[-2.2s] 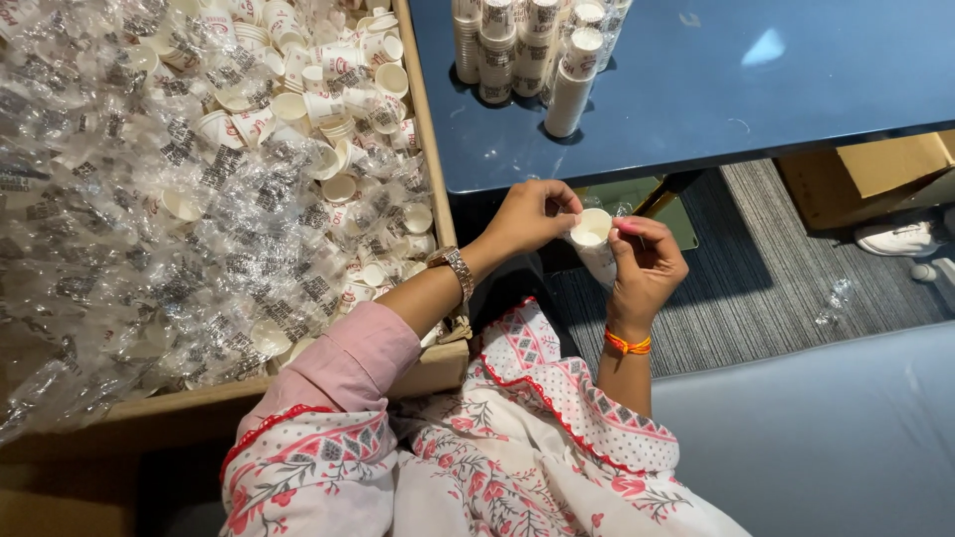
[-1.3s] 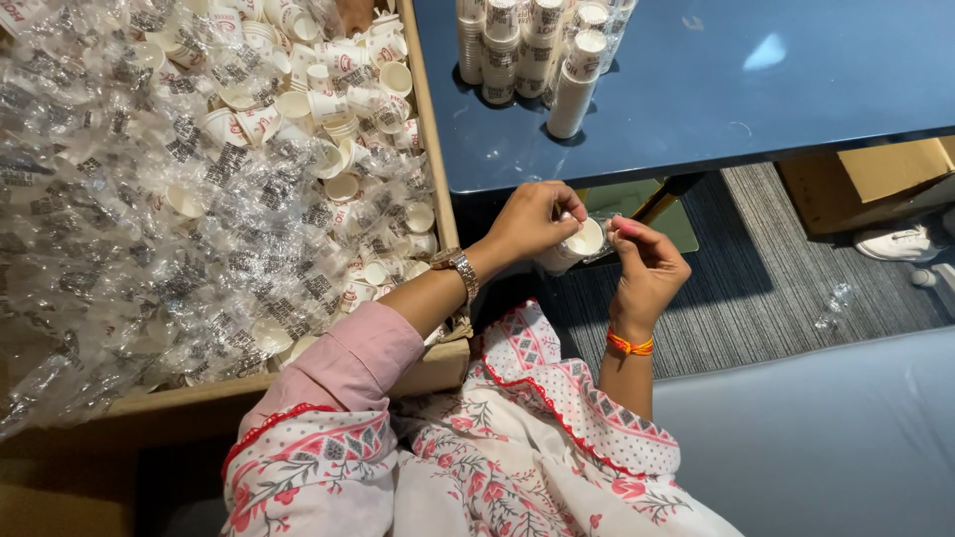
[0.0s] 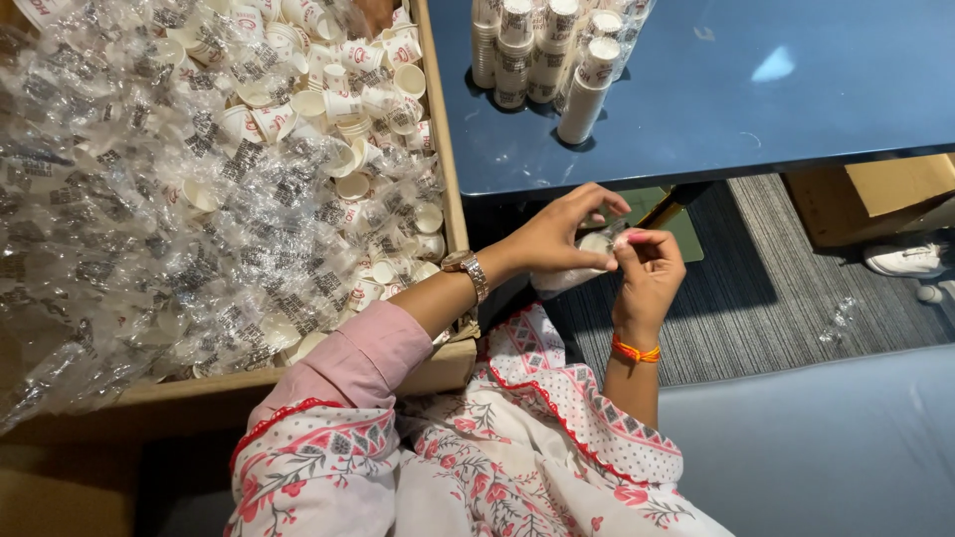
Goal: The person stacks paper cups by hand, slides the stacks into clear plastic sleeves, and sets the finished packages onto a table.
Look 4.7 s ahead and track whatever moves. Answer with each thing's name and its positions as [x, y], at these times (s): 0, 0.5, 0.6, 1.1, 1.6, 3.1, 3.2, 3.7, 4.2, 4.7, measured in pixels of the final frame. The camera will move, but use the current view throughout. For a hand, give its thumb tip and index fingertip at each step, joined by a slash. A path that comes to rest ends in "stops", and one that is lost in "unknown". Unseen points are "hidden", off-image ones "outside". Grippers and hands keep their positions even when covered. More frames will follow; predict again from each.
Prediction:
sleeved stack of paper cups: [571, 265] [568, 271] [568, 272] [580, 264] [544, 121] [555, 128] stops
stack of white paper cups: hidden hidden hidden hidden hidden [318, 139] [317, 147] [315, 145] [327, 152] [340, 160]
left hand: [615, 256]/[618, 219] [612, 250]/[612, 216] [613, 247]/[606, 222] [593, 192]/[587, 206] [427, 197]/[426, 175] [339, 155]/[312, 127] [336, 149]/[302, 118] [321, 146]/[305, 125] [331, 151]/[328, 133] [344, 159]/[341, 145]
right hand: [616, 241]/[626, 238] [626, 232]/[636, 216] [624, 233]/[633, 215] [574, 251]/[594, 206] [517, 146]/[551, 139] [361, 140]/[353, 99] [345, 154]/[335, 105] [329, 158]/[323, 104] [343, 128]/[330, 98] [358, 155]/[352, 136]

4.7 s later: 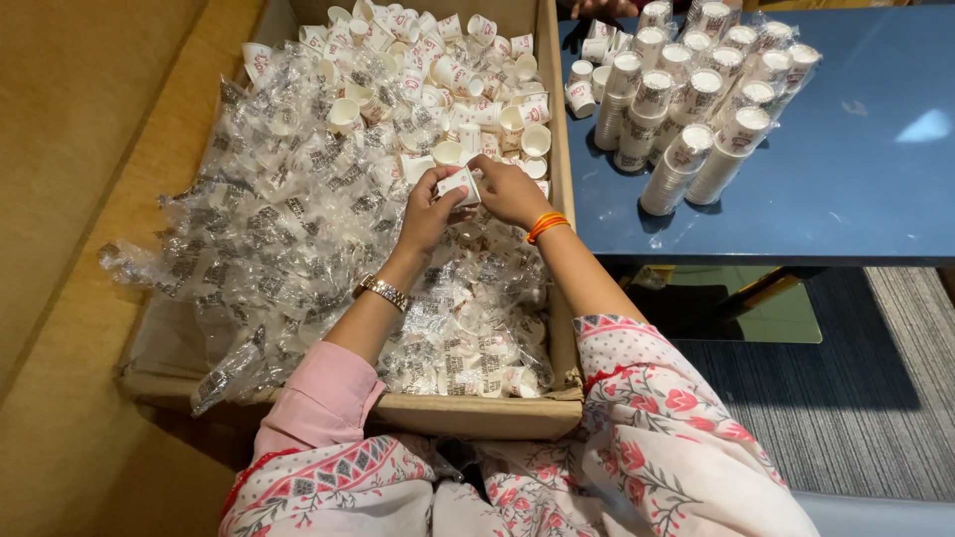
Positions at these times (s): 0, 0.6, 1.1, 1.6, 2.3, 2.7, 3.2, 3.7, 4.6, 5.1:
left hand: [462, 188]/[461, 174] [467, 192]/[448, 158] [457, 176]/[445, 163] [470, 178]/[458, 152] [474, 192]/[463, 180] [468, 183]/[454, 166] [476, 188]/[463, 166] [475, 190]/[462, 169] [475, 186]/[458, 153] [473, 182]/[456, 166]
right hand: [474, 184]/[471, 166] [466, 172]/[455, 152] [497, 189]/[486, 151] [482, 208]/[468, 186] [466, 169]/[459, 154] [484, 166]/[488, 153] [499, 211]/[489, 172] [505, 213]/[497, 206] [508, 218]/[501, 214] [489, 203]/[496, 200]

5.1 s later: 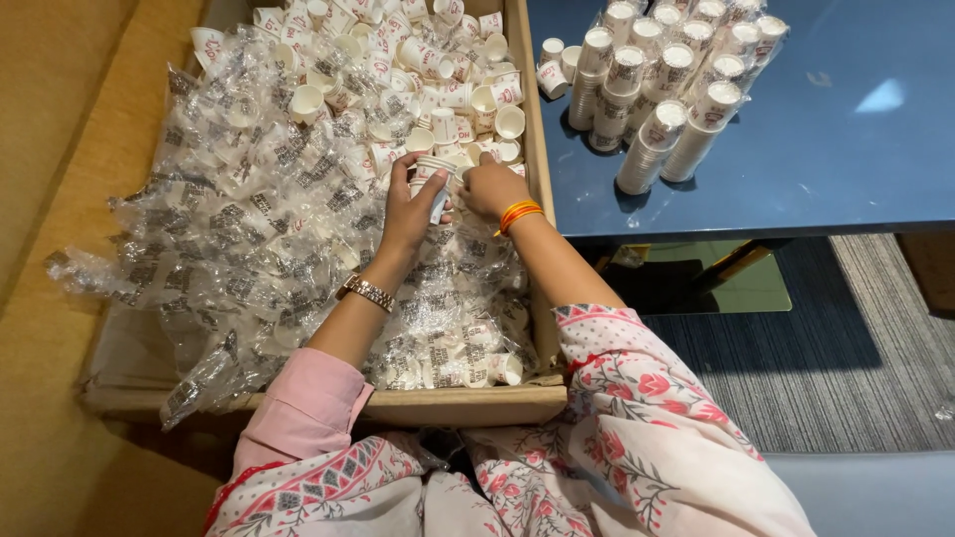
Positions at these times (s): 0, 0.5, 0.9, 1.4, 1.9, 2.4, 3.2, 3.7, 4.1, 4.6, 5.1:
stack of white paper cups: [431, 183] [425, 183] [423, 176] [423, 181] [425, 189] [439, 193] [468, 223] [606, 177] stops
left hand: [443, 172]/[424, 156] [435, 173]/[414, 154] [428, 168]/[403, 140] [432, 171]/[413, 151] [441, 175]/[413, 164] [455, 185]/[439, 160] [462, 194]/[458, 162] [494, 201]/[482, 177] [504, 224]/[506, 211] [516, 290]/[516, 270] [471, 227]/[466, 211]
right hand: [462, 193]/[468, 188] [437, 159]/[445, 168] [466, 181]/[466, 163] [482, 198]/[475, 171] [477, 151]/[472, 134] [457, 158]/[455, 163] [474, 247]/[463, 186] [588, 191]/[615, 171] [607, 198]/[631, 180] [473, 197]/[464, 174] [486, 231]/[471, 181]

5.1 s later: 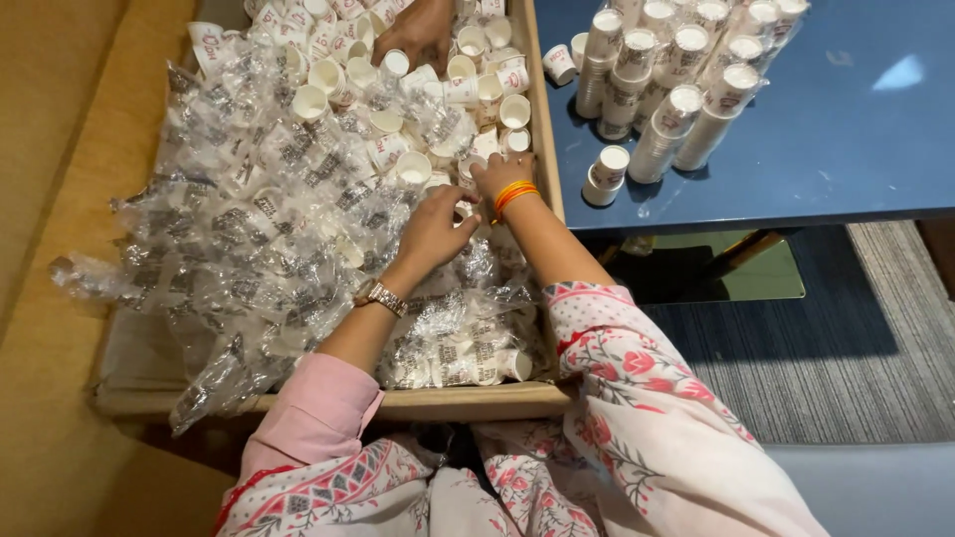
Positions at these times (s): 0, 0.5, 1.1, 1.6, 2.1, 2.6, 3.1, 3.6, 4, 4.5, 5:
few nested paper cups: hidden [470, 192] [462, 180] [616, 140] [627, 151] [624, 150] [624, 150] [624, 150] [624, 150] [624, 150] hidden
white paper cup: hidden hidden hidden hidden hidden hidden hidden hidden [476, 203] [512, 163] [616, 127]
white paper cup: hidden hidden hidden hidden hidden hidden hidden hidden hidden [659, 228] [757, 268]
white paper cup: hidden hidden hidden hidden hidden hidden hidden hidden hidden [642, 271] [726, 303]
left hand: [481, 220]/[475, 203] [478, 213]/[452, 153] [484, 186]/[465, 146] [520, 218]/[515, 171] [498, 247]/[498, 235] [484, 250]/[474, 239] [495, 245]/[480, 246] [482, 256]/[489, 229] [486, 233]/[484, 215] [516, 172]/[498, 138] [630, 142]/[628, 105]
right hand: [496, 222]/[480, 171] [493, 229]/[482, 208] [474, 202]/[469, 171] [601, 139]/[642, 120] [611, 160]/[626, 133] [505, 200]/[501, 176] [529, 260]/[515, 231] [535, 276]/[531, 248] [500, 222]/[505, 198] [681, 214]/[662, 203] [787, 261]/[762, 246]

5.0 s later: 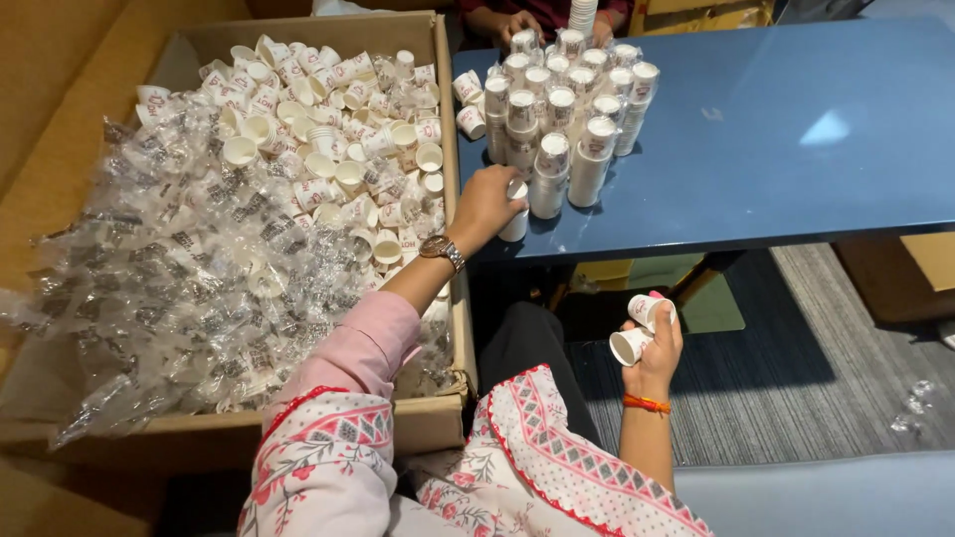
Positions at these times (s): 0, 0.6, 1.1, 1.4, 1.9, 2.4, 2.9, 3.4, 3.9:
sleeved stack of paper cups: [549, 176] [549, 176] [549, 176] [549, 176] [549, 176] [549, 176] [549, 176] [572, 156] [581, 160]
sleeved stack of paper cups: [591, 163] [591, 163] [591, 163] [591, 163] [591, 163] [591, 163] [591, 163] [612, 146] [622, 154]
stack of white paper cups: [513, 218] [513, 218] [513, 218] [513, 218] [525, 216] [537, 214] stops
white paper cup: [649, 312] [571, 286] [521, 201] [518, 192] hidden hidden hidden hidden hidden
white paper cup: [630, 346] [585, 343] [585, 357] [602, 323] [540, 192] stops
left hand: [527, 206]/[522, 176] [587, 292]/[583, 277] [532, 222]/[519, 190] [567, 233]/[549, 192] [539, 214]/[531, 163] [530, 246]/[538, 188] [539, 251]/[534, 184] stops
right hand: [672, 304]/[654, 293] [575, 305]/[592, 298] [593, 314]/[601, 315] [621, 280]/[631, 279] [533, 200]/[551, 179] [541, 212]/[551, 191] [555, 206]/[556, 193] [580, 195]/[578, 192] [581, 202]/[582, 203]

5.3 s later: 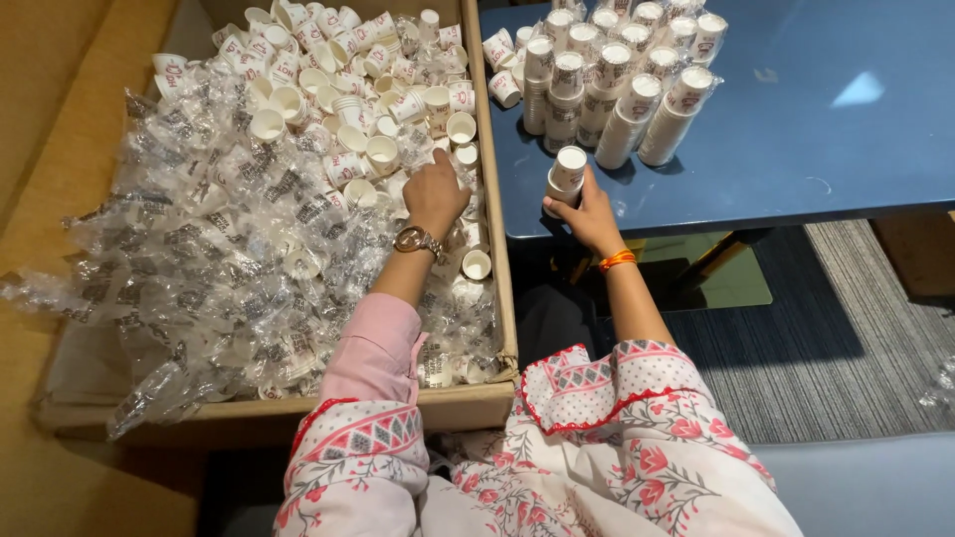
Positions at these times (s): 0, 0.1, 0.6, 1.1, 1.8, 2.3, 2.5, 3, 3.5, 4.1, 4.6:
stack of white paper cups: [564, 180] [564, 179] [565, 176] [558, 181] [553, 175] [560, 174] [560, 174] [556, 169] [555, 157] stops
white paper cup: [464, 155] [465, 157] [569, 138] [563, 164] [557, 160] [563, 160] [564, 158] hidden hidden hidden hidden
handful of paper cups: hidden hidden hidden hidden hidden [353, 143] [350, 152] [460, 139] [501, 159] [487, 151] [524, 165]
left hand: [465, 191]/[439, 165] [478, 170]/[443, 145] [581, 159]/[560, 122] [451, 130]/[444, 117] [366, 160]/[357, 155] [364, 166]/[361, 171] [369, 173]/[361, 169] [448, 145]/[452, 146] [486, 164]/[496, 165] [487, 158]/[497, 161] [511, 172]/[528, 172]
right hand: [545, 201]/[566, 165] [545, 200]/[566, 165] [548, 206]/[563, 164] [538, 204]/[559, 176] [532, 203]/[554, 175] [538, 200]/[560, 170] [536, 202]/[559, 173] [551, 186]/[576, 158] [510, 187]/[530, 140] [495, 193]/[520, 147] [527, 191]/[548, 149]

